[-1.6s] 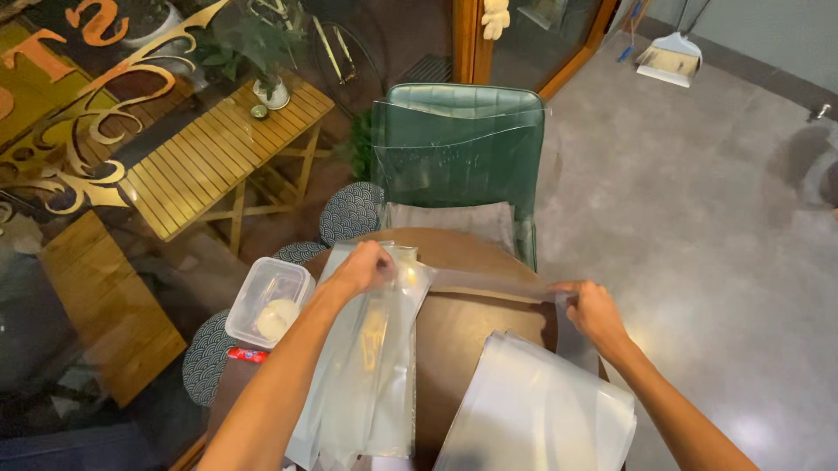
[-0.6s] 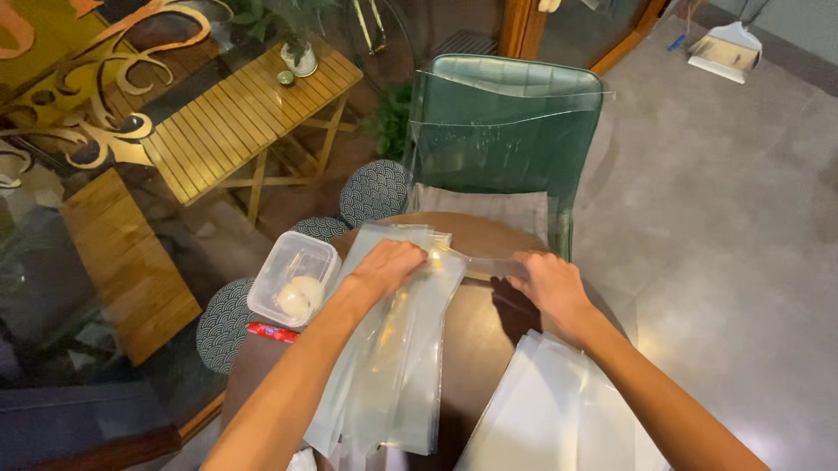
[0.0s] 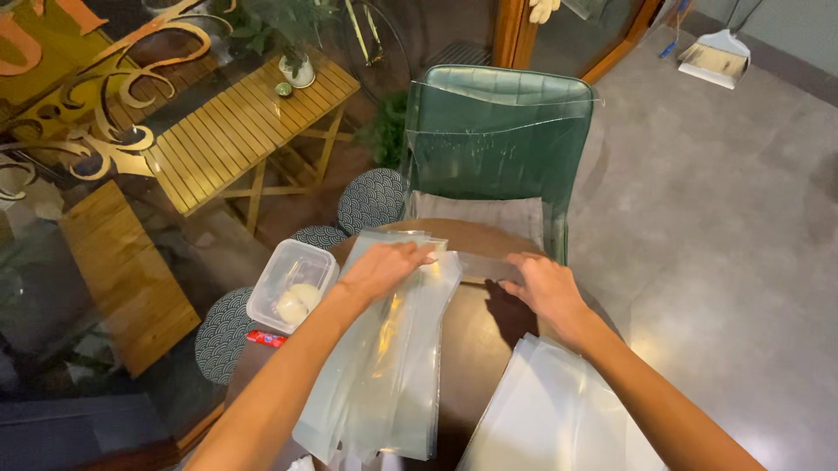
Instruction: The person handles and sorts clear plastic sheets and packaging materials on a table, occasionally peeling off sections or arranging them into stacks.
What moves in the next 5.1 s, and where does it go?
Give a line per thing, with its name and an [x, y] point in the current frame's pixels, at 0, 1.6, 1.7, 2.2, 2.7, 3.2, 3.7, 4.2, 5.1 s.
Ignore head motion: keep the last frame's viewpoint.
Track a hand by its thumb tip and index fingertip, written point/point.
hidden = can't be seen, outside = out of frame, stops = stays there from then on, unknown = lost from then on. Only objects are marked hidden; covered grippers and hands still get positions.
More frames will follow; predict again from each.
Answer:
clear plastic frame-shaped sheet with protective film: [482, 268] [437, 260] [437, 260] [502, 267] [538, 283] [533, 300] [508, 338] [494, 357] [481, 362]
left hand: [424, 263]/[431, 251] [402, 266]/[404, 268] [403, 264]/[407, 266] [411, 263]/[410, 253] [384, 309]/[356, 267] [381, 284]/[402, 271] [384, 285]/[387, 295] [379, 302]/[381, 313] [380, 327]/[379, 322]
right hand: [507, 286]/[507, 263] [441, 256]/[433, 254] [452, 246]/[439, 244] unknown

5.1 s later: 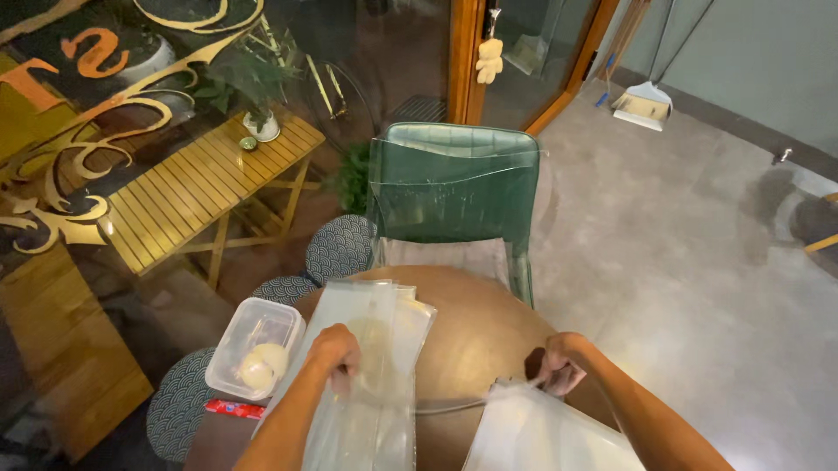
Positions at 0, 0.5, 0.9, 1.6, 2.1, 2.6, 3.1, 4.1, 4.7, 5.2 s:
clear plastic frame-shaped sheet with protective film: [452, 406] [459, 386] [472, 356] [467, 403] [463, 439] outside outside outside [412, 461] [403, 416]
left hand: [347, 377]/[346, 372] [345, 327]/[335, 337] unknown
right hand: [536, 385]/[548, 389] [529, 355]/[529, 360] [592, 379]/[576, 385] unknown

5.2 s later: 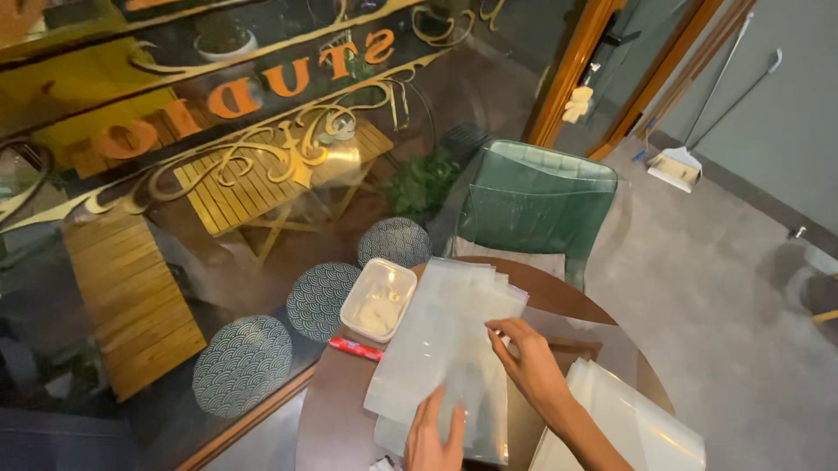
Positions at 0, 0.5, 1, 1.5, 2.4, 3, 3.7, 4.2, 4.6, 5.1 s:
clear plastic frame-shaped sheet with protective film: [524, 366] [491, 322] [488, 326] [564, 317] outside outside outside outside outside outside
left hand: [458, 410]/[442, 386] [458, 282]/[439, 269] [469, 283]/[447, 275] [556, 335]/[498, 249] outside/[753, 353] outside/[733, 341] outside/[752, 368] outside/[742, 376] outside/[741, 371] outside/[744, 368]
right hand: [492, 335]/[484, 330] [466, 279]/[458, 279] [493, 303]/[476, 300] [621, 375]/[564, 333] outside outside outside outside outside outside

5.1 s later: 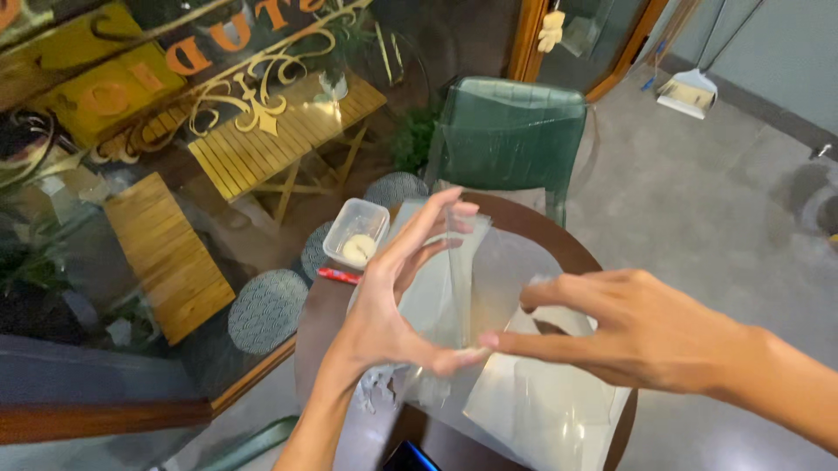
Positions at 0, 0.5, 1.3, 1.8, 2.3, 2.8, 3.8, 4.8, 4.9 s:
clear plastic frame-shaped sheet with protective film: [487, 301] [498, 310] [513, 313] [501, 308] [507, 307] [501, 302] [501, 306] stops
left hand: [483, 344]/[456, 192] [493, 365]/[477, 190] [507, 367]/[512, 188] [508, 362]/[518, 184] [510, 363]/[515, 187] [508, 356]/[518, 183] [506, 367]/[512, 187] stops
right hand: [569, 324]/[499, 339] [537, 372]/[514, 353] [525, 349]/[514, 345] [504, 341]/[512, 357] [509, 348]/[511, 357] [502, 321]/[505, 345] [511, 334]/[503, 366] [533, 339]/[517, 358] [522, 336]/[512, 354]

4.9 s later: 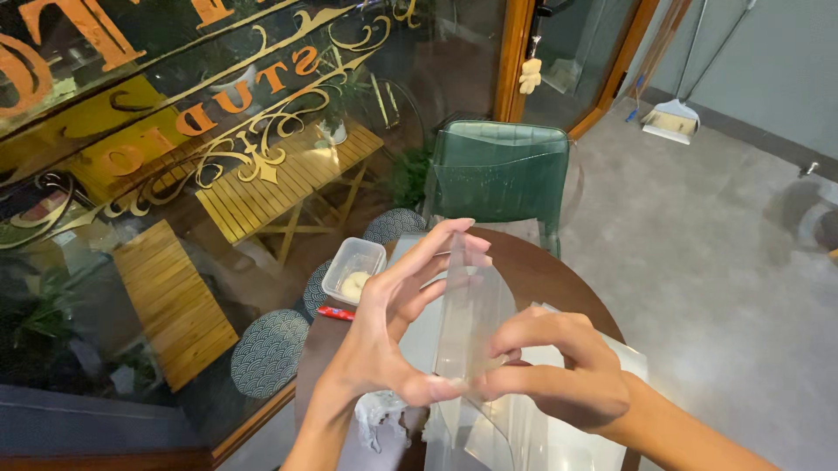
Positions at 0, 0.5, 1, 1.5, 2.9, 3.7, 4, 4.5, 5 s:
clear plastic frame-shaped sheet with protective film: [469, 334] [469, 332] [470, 335] [462, 331] [468, 332] [470, 336] [473, 334] [469, 335] [472, 351]
left hand: [460, 379]/[469, 225] [464, 381]/[471, 226] [474, 385]/[484, 225] [459, 388]/[475, 226] [470, 391]/[478, 223] [474, 392]/[480, 226] [476, 392]/[481, 224] [476, 399]/[485, 226] [479, 422]/[475, 235]
right hand: [491, 357]/[482, 374] [486, 371]/[480, 376] [479, 347]/[473, 379] [486, 349]/[486, 386] [496, 361]/[483, 382] [464, 387]/[479, 389] [474, 374]/[478, 378] [473, 349]/[474, 383] [521, 366]/[505, 408]

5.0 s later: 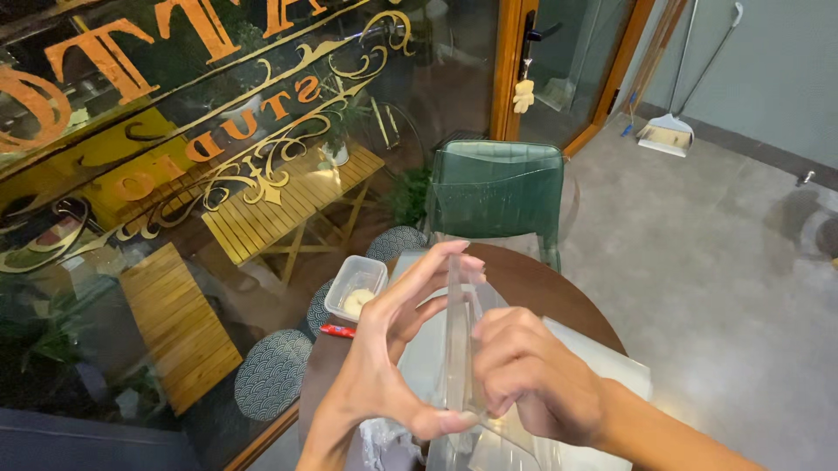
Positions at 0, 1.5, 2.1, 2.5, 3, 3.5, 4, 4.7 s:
clear plastic frame-shaped sheet with protective film: [461, 353] [471, 378] [451, 382] [452, 377] [447, 384] [454, 364] [463, 343] [445, 359]
left hand: [466, 418]/[461, 245] [482, 440]/[466, 287] [430, 464]/[465, 318] [435, 459]/[457, 312] [427, 458]/[460, 333] [443, 440]/[460, 291] unknown
right hand: [508, 367]/[494, 407] [515, 454]/[521, 401] [481, 430]/[502, 420] [495, 437]/[518, 418] [479, 443]/[515, 437] [486, 444]/[523, 432] [483, 420]/[522, 422] [492, 426]/[512, 373]

